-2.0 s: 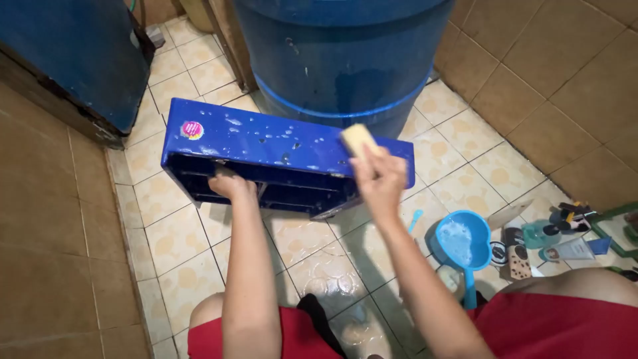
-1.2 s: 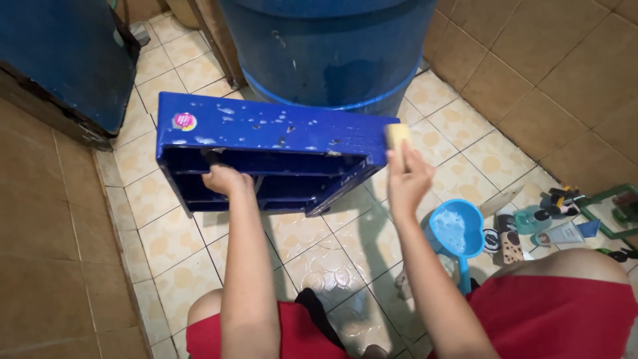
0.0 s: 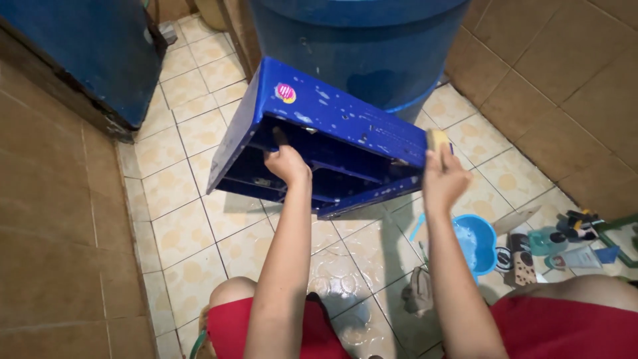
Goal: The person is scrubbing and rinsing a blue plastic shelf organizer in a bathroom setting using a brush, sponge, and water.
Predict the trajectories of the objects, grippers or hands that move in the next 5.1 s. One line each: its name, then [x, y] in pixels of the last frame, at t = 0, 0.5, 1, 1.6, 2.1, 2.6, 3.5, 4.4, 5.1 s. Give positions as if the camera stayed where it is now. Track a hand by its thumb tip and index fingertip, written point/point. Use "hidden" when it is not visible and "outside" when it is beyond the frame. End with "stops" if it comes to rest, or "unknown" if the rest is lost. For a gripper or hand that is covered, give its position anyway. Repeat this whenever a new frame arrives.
blue plastic shelf organizer: [319, 148] [319, 147] [349, 142] [366, 138] [387, 138] [405, 141] [447, 153] [438, 157] [441, 165]
wooden scrub brush: [439, 148] [428, 137] [416, 108] [463, 99] [489, 90] [528, 93] [598, 138] [457, 127] [495, 138]
left hand: [276, 127]/[278, 128] [278, 127]/[282, 130] [324, 121]/[322, 122] [379, 123]/[374, 124] [390, 136]/[402, 120] [407, 126]/[425, 120] [462, 135]/[464, 133] [393, 138]/[406, 162] [390, 141]/[392, 141]
right hand: [434, 153]/[446, 145] [421, 145]/[434, 137] [411, 120]/[424, 106] [469, 111]/[478, 98] [498, 90]/[492, 81] [536, 102]/[533, 91] [610, 144]/[600, 134] [449, 138]/[468, 136] [485, 152]/[495, 140]

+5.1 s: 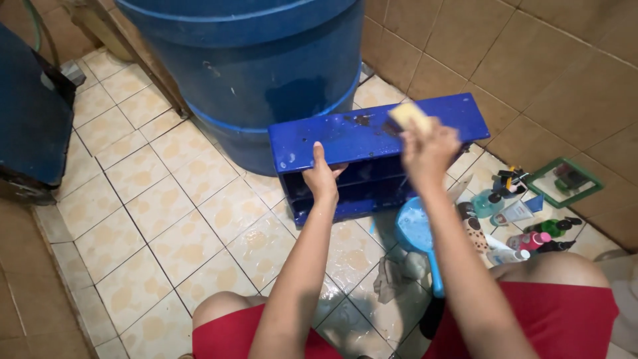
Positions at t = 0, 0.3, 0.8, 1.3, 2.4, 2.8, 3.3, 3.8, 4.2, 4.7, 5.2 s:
blue plastic shelf organizer: [371, 155] [372, 154] [367, 156] [365, 157] [369, 155] [369, 154] [366, 141] [360, 135] [358, 129] [367, 127] [367, 127]
wooden scrub brush: [411, 120] [353, 135] [384, 124] [461, 99] [368, 122] [363, 121] [390, 125] [382, 231] [394, 254] [405, 253] [405, 253]
left hand: [318, 143]/[322, 142] [315, 143]/[322, 144] [313, 142]/[319, 141] [315, 147]/[321, 145] [306, 145]/[323, 139] [305, 142]/[325, 139] [308, 126]/[319, 121] [321, 130]/[321, 130] [326, 125]/[306, 119] [402, 189]/[395, 171] [413, 250]/[412, 240]
right hand: [405, 134]/[411, 121] [351, 153]/[350, 134] [381, 142]/[383, 127] [453, 113]/[461, 99] [363, 141]/[362, 126] [361, 138]/[362, 122] [383, 148]/[387, 130] [381, 239]/[386, 224] [392, 260]/[397, 246] [418, 257]/[440, 244] [492, 224]/[496, 224]

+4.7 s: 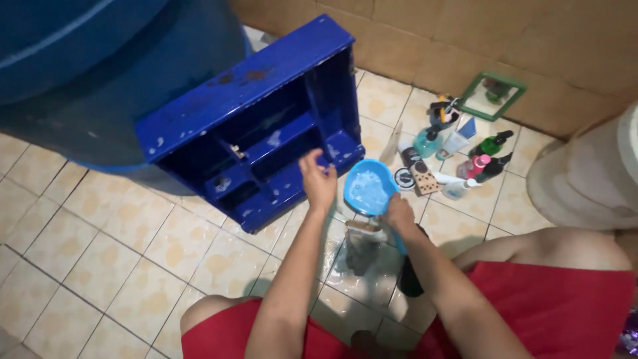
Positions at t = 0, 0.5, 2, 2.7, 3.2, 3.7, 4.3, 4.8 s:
pink water dipper: hidden outside [621, 141] [605, 144] outside outside outside outside
left hand: [332, 167]/[319, 151] [370, 215]/[366, 205] [436, 143]/[434, 129] [425, 150]/[424, 136] [417, 144]/[421, 131] [388, 77]/[395, 62] [316, 63]/[289, 48] [245, 100]/[231, 93]
right hand: [379, 217]/[395, 197] [434, 160]/[438, 158] outside [610, 153]/[607, 163] outside [602, 14]/[596, 29] outside [276, 11]/[291, 24]

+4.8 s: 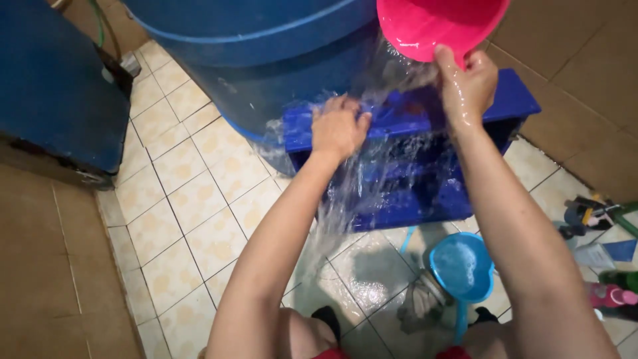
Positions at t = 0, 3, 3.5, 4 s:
pink water dipper: [441, 22] hidden hidden outside
light blue heart-shaped dipper: [462, 267] [570, 317] [543, 302] [543, 302]
left hand: [366, 117]/[357, 104] [491, 312]/[491, 303] [436, 223]/[435, 213] [459, 185]/[461, 181]

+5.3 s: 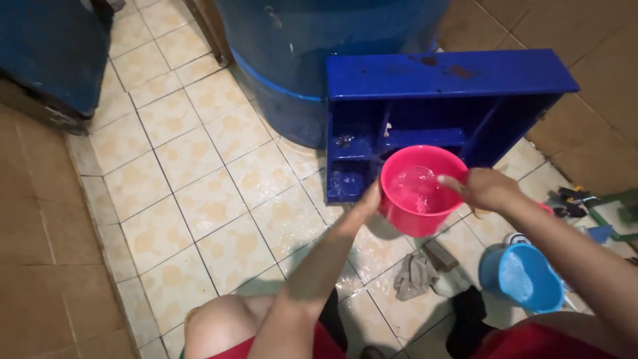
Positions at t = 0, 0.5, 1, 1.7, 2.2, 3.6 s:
blue plastic shelf organizer: [434, 120] [434, 120] [434, 120] [434, 120] [397, 124] [429, 164]
pink water dipper: [423, 187] [359, 176] [307, 93] [354, 113] [486, 52] [569, 107]
left hand: [378, 169]/[394, 173] [346, 152]/[353, 150] [376, 125]/[373, 116] [410, 116]/[405, 102] [432, 93]/[430, 102] [417, 177]/[419, 170]
right hand: [440, 182]/[467, 201] [394, 161]/[389, 170] [354, 110]/[351, 119] [380, 134]/[380, 140] [490, 62]/[482, 86] [600, 109]/[578, 124]

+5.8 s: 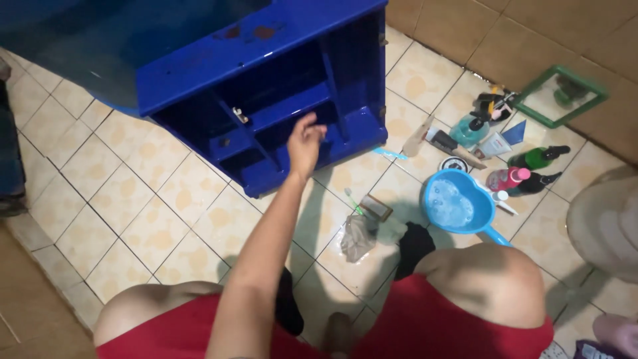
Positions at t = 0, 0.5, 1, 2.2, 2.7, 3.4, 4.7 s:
blue plastic shelf organizer: [274, 95] [274, 95] [283, 103] [318, 101] [290, 111] [272, 102] [324, 132]
pink water dipper: hidden hidden [502, 143] [402, 199] [328, 244] [316, 257] [316, 257]
left hand: [316, 129]/[313, 117] [302, 173]/[314, 176] [293, 175]/[297, 176] [365, 155]/[374, 161] [308, 175]/[308, 179] [241, 173]/[231, 169] [241, 165]/[233, 159]

